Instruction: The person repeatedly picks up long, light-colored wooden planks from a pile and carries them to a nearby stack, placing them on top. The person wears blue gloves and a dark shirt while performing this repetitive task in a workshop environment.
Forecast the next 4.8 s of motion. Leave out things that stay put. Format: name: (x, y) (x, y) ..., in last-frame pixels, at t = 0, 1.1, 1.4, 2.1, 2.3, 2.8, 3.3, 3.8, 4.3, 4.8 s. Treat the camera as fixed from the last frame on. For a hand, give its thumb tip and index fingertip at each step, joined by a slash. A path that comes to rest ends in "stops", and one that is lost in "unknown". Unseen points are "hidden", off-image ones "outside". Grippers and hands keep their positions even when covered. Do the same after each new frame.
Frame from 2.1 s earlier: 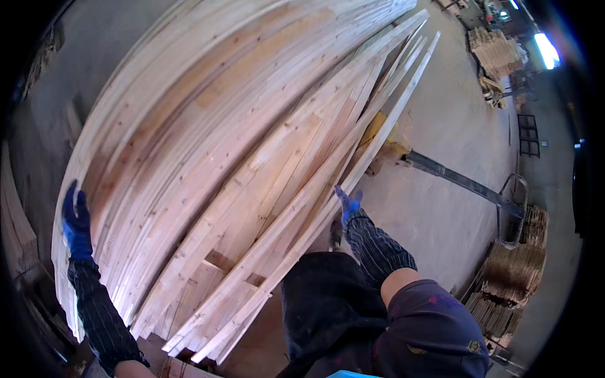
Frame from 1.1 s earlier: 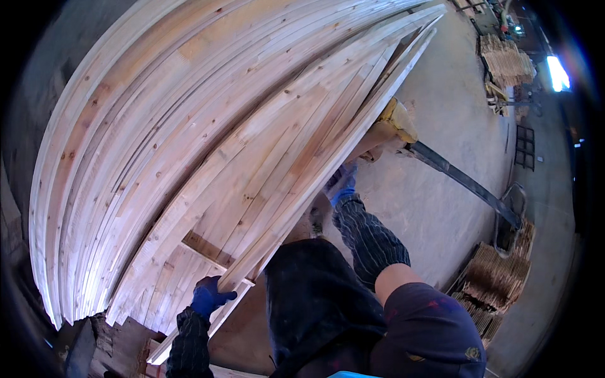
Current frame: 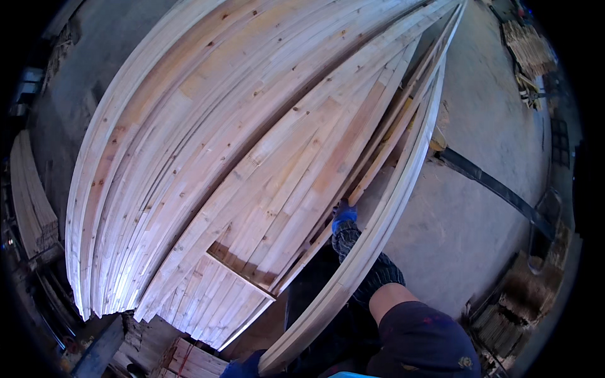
bundle of long pale wooden planks: (378, 230) (375, 255) (399, 286) outside outside outside outside hidden (43, 314) (44, 298)
left hand: (280, 368)/(263, 344) (307, 375)/(288, 357) outside outside outside outside unknown
right hand: (341, 196)/(343, 196) (353, 218)/(346, 221) (381, 250)/(354, 252) outside outside outside outside unknown

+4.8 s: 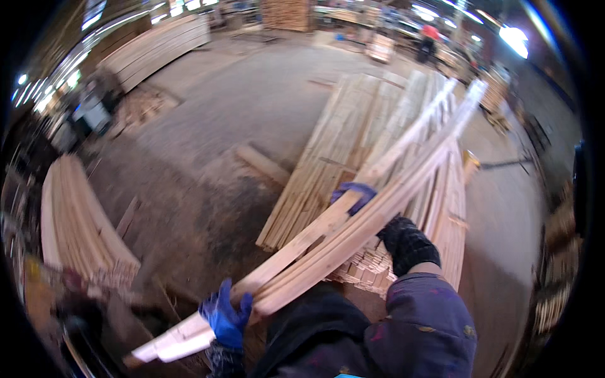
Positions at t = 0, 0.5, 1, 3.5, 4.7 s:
bundle of long pale wooden planks: (348, 230) (352, 186) (351, 193) (151, 262) (235, 196)
left hand: (252, 296)/(232, 282) (254, 297)/(242, 291) (271, 287)/(265, 283) (185, 345)/(170, 330) (236, 276)/(221, 248)
right hand: (353, 206)/(345, 191) (344, 206)/(334, 207) (393, 217)/(385, 216) (293, 182)/(285, 188) (249, 225)/(250, 228)

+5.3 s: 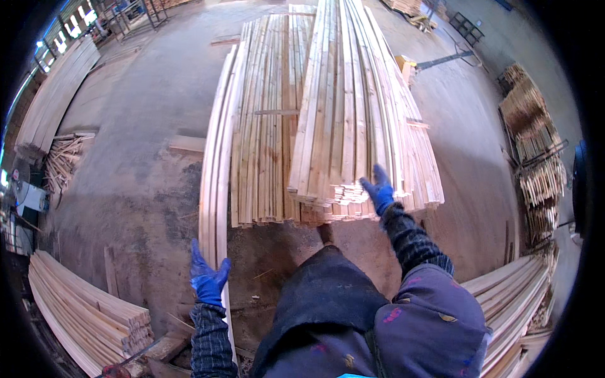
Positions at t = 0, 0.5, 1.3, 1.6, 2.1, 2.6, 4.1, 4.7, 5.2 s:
bundle of long pale wooden planks: (214, 232) (349, 132) (349, 132) (349, 132) (349, 132) hidden hidden hidden hidden
bundle of long pale wooden planks: hidden (396, 90) (387, 97) (385, 96) (403, 86) (376, 77) (212, 322) (221, 226) (218, 220)
left hand: (225, 262)/(193, 242) (325, 194)/(304, 175) (374, 187)/(371, 193) (382, 184)/(374, 194) (388, 135)/(366, 140) (350, 215)/(315, 204) (238, 332)/(212, 324) (246, 334)/(218, 325) (239, 257)/(207, 238)
right hand: (358, 181)/(373, 168) (380, 176)/(396, 158) (387, 163)/(387, 160) (387, 160)/(382, 160) (384, 158)/(372, 164) (363, 120)/(348, 130) (238, 192)/(223, 205) (267, 156)/(245, 167) (244, 229)/(239, 237)

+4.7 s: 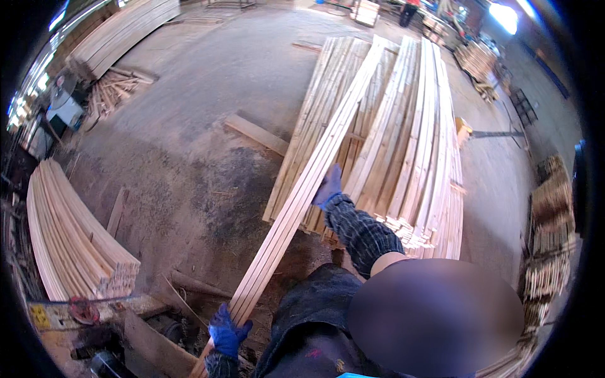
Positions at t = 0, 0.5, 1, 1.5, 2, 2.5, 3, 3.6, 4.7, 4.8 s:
bundle of long pale wooden planks: (295, 208) (297, 201) (335, 183) (402, 167) (402, 167) (402, 167) (402, 167) (402, 167) hidden hidden
bundle of long pale wooden planks: hidden hidden hidden hidden (446, 163) (451, 154) (449, 172) (444, 177) (446, 183) (448, 181)
left hand: (251, 322)/(226, 304) (280, 246)/(258, 217) (292, 218)/(273, 191) (400, 228)/(397, 234) (409, 229)/(405, 231) (414, 231)/(416, 236) (424, 240)/(417, 240) (435, 235)/(426, 238) (448, 236)/(432, 243) (448, 238)/(431, 241)
right hand: (337, 165)/(310, 168) (294, 222)/(282, 229) (417, 230)/(432, 222) (423, 229)/(424, 221) (425, 212)/(425, 212) (430, 204)/(435, 202) (449, 203)/(444, 201) (441, 212)/(437, 210) (445, 218)/(439, 218) (447, 217)/(440, 217)

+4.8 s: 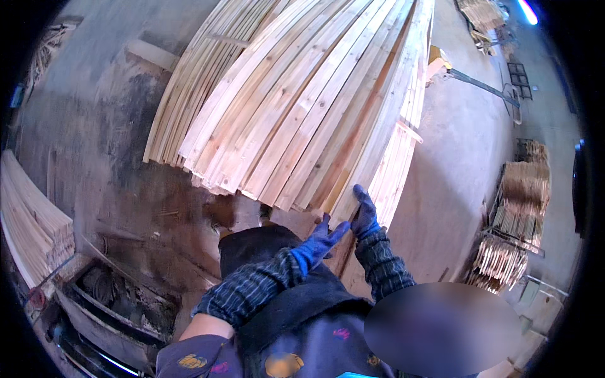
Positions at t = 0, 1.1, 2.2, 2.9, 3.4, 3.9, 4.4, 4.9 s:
bundle of long pale wooden planks: (380, 128) (378, 105) (148, 205) (114, 254) (95, 243) (106, 166) (92, 207) (82, 193)
left hand: (344, 227)/(326, 216) (313, 181)/(317, 191) (131, 296)/(102, 266) (112, 292)/(92, 274) (110, 314)/(92, 296) (113, 259)/(95, 236) (108, 297)/(84, 274) (103, 232)/(77, 205)
right hand: (357, 189)/(349, 183) (340, 245)/(323, 239) (236, 126)/(196, 124) (240, 35)/(182, 38) (138, 118)/(135, 113) (135, 164)/(130, 159) (121, 168)/(112, 172) (155, 212)/(153, 202)

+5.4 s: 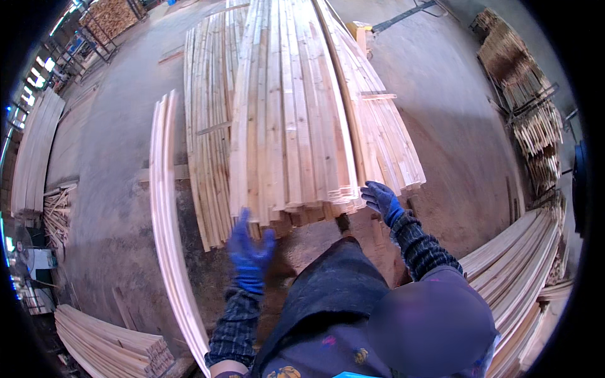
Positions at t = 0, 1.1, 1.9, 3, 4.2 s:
bundle of long pale wooden planks: (329, 104) (359, 112) (378, 109) (322, 237) (213, 309)
left hand: (271, 232)/(250, 213) (380, 187)/(367, 196) (403, 172)/(381, 169) (341, 342)/(299, 334) (222, 371)/(206, 367)
right hand: (371, 186)/(366, 185) (371, 142)/(369, 139) (383, 104)/(373, 112) (331, 89)/(311, 103) (190, 221)/(187, 210)

